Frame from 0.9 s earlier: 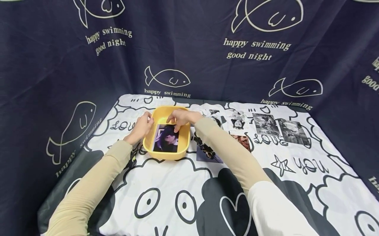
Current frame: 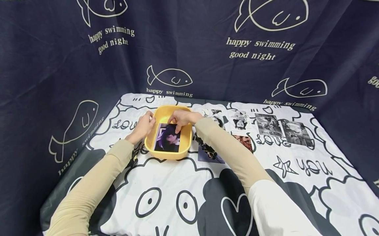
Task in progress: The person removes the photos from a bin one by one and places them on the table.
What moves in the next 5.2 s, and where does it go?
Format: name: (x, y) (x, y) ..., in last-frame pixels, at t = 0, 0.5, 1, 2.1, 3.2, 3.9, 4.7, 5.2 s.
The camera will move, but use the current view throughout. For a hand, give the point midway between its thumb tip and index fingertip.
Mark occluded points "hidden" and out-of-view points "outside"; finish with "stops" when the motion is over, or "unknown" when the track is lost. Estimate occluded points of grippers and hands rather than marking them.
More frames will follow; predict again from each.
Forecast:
purple portrait photo: (168, 138) (167, 138) (168, 136) (172, 127) (209, 125) (248, 139) (273, 151) (273, 152)
right hand: (175, 129) (174, 128) (174, 126) (179, 115) (218, 113) (256, 127) (279, 141) (277, 142)

